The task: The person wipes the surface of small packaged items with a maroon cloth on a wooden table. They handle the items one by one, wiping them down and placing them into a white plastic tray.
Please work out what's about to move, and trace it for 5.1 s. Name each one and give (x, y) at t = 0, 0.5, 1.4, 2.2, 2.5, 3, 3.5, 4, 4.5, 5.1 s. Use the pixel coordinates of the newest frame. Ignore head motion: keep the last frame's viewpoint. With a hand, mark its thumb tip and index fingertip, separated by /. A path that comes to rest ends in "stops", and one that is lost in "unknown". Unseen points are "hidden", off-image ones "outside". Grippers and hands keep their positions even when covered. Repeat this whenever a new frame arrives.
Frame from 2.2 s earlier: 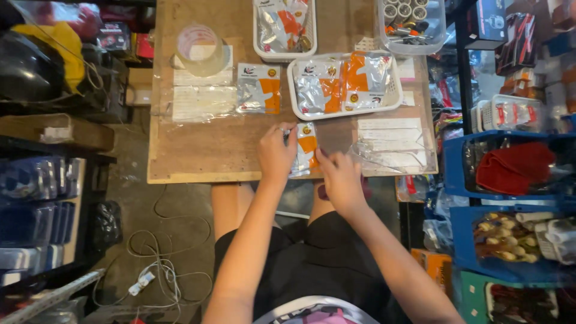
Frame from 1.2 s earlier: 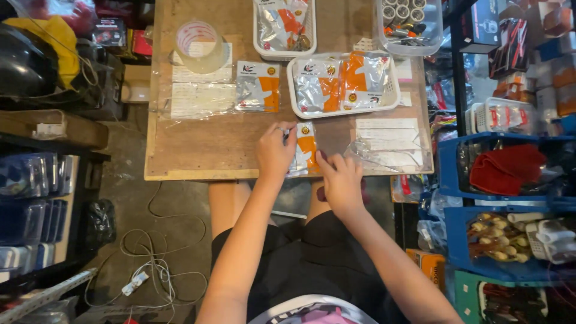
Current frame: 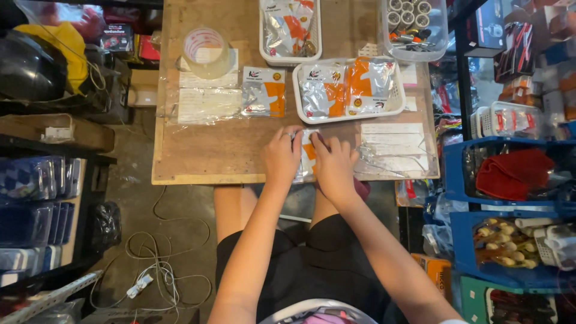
maroon cloth: (360, 189) (324, 194) (361, 194) (364, 198) (362, 195) (327, 160) (334, 194) (337, 194) (356, 188) (361, 185)
left hand: (301, 134)/(299, 133) (299, 134)/(298, 132) (299, 138)/(297, 133) (298, 139)/(298, 135) (298, 140)/(297, 136) (303, 161)/(285, 130) (292, 172)/(278, 137) (284, 163)/(267, 135) (303, 169)/(300, 139) (308, 168)/(304, 142)
right hand: (316, 153)/(313, 136) (323, 168)/(318, 152) (316, 159)/(313, 140) (321, 181)/(315, 167) (317, 151)/(314, 136) (322, 162)/(323, 138) (335, 175)/(329, 162) (340, 170)/(336, 159) (305, 148)/(302, 136) (310, 148)/(305, 134)

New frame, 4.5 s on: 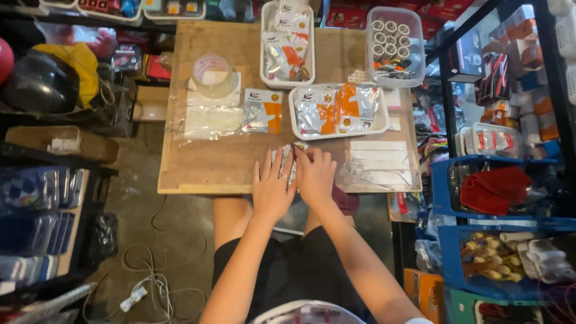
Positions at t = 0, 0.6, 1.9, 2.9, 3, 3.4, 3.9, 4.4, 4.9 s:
silver and orange plastic packet: (288, 167) (292, 166) (290, 165) (300, 170) (308, 171) (314, 172) (316, 170) (323, 166) (325, 164)
maroon cloth: (344, 200) (349, 197) (344, 199) (314, 196) (321, 202) (327, 200) (311, 204) (345, 205) (351, 203)
left hand: (295, 181)/(293, 154) (299, 181)/(296, 156) (298, 181)/(294, 152) (304, 190)/(281, 144) (297, 181)/(277, 142) (299, 175)/(298, 160) (301, 175)/(291, 154) (293, 180)/(293, 156) (297, 181)/(306, 167)
right hand: (298, 162)/(294, 151) (303, 162)/(298, 150) (299, 182)/(304, 146) (306, 186)/(307, 150) (321, 174)/(317, 152) (334, 170)/(330, 153) (316, 180)/(304, 164) (300, 185)/(293, 169) (313, 198)/(303, 178)

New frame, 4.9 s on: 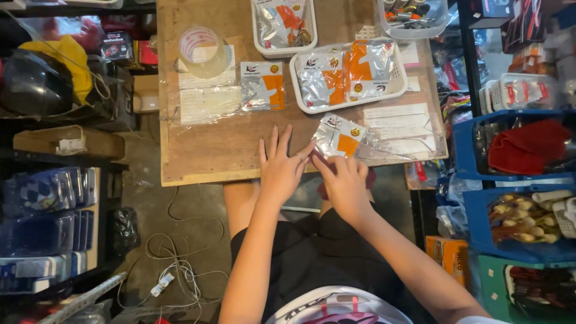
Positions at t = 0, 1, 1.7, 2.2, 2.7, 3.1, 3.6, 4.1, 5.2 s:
silver and orange plastic packet: (337, 140) (336, 134) (339, 136) (338, 139) (335, 140) (329, 151) (314, 146) (319, 144) (321, 145)
maroon cloth: (367, 180) (341, 175) (373, 180) (332, 145) (355, 172) (356, 173) (355, 171) (355, 170) (338, 126)
left hand: (307, 161)/(316, 145) (307, 161)/(320, 147) (333, 161)/(326, 124) (330, 160)/(325, 130) (337, 181)/(325, 135) (326, 173)/(328, 160) (309, 149)/(289, 129) (321, 149)/(314, 127) (324, 149)/(323, 129)
right hand: (325, 178)/(313, 158) (339, 138)/(335, 121) (330, 149)/(328, 134) (331, 159)/(326, 142) (367, 135)/(368, 121) (369, 136)/(370, 124) (369, 135)/(370, 123) (369, 134)/(371, 120) (338, 138)/(334, 127)

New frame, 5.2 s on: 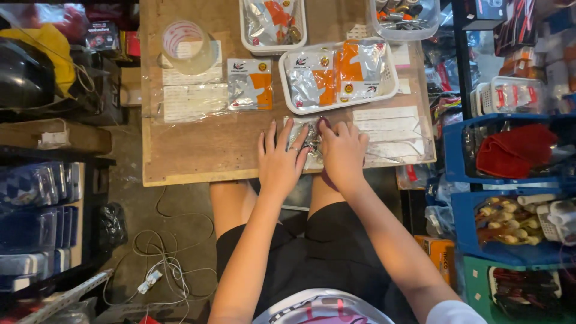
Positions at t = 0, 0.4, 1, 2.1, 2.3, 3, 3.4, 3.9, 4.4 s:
maroon cloth: (324, 124) (327, 185) (325, 181) (324, 160) (326, 159) (323, 159) (322, 148) (321, 136) (322, 128)
right hand: (324, 136)/(320, 125) (328, 166)/(324, 152) (324, 154)/(320, 143) (326, 176)/(323, 155) (328, 173)/(323, 153) (328, 179)/(323, 153) (323, 165)/(321, 144) (323, 150)/(319, 131) (327, 142)/(320, 128)

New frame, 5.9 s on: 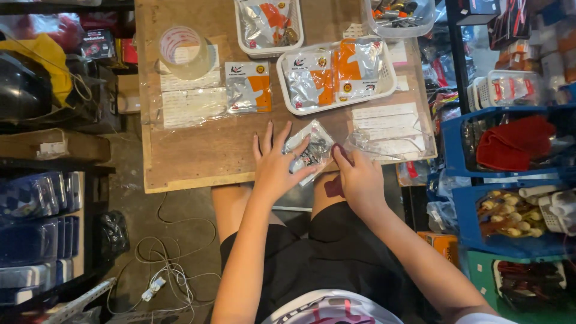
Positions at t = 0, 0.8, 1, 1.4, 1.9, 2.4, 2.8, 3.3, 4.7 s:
silver and orange plastic packet: (310, 152) (309, 144) (308, 143) (308, 142) (306, 142) (306, 141) (311, 153) (311, 145) (310, 150)
left hand: (317, 171)/(310, 140) (303, 157)/(296, 131) (303, 157)/(295, 129) (305, 158)/(289, 125) (303, 152)/(279, 125) (306, 157)/(295, 138) (309, 167)/(307, 149) (298, 160)/(308, 144) (312, 169)/(314, 150)
right hand: (339, 166)/(332, 150) (341, 168)/(330, 153) (339, 166)/(328, 150) (334, 140)/(323, 123) (326, 183)/(326, 147) (333, 157)/(328, 142) (341, 151)/(335, 138) (343, 168)/(338, 152) (334, 173)/(324, 156)

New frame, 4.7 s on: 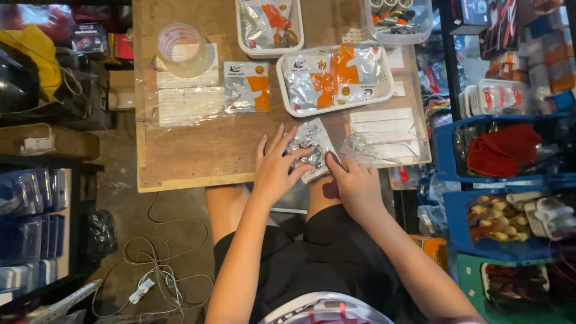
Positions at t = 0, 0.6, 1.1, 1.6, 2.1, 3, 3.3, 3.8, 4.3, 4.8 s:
maroon cloth: (331, 188) (330, 181) (326, 127) (330, 184) (327, 135) (362, 164) (327, 140) (335, 183) (330, 187) (320, 137)
right hand: (334, 174)/(324, 156) (329, 167)/(323, 145) (327, 141)/(318, 124) (332, 181)/(329, 149) (328, 148)/(323, 131) (327, 145)/(325, 129) (327, 156)/(323, 137) (322, 136)/(307, 126) (325, 186)/(323, 148) (324, 155)/(314, 136)

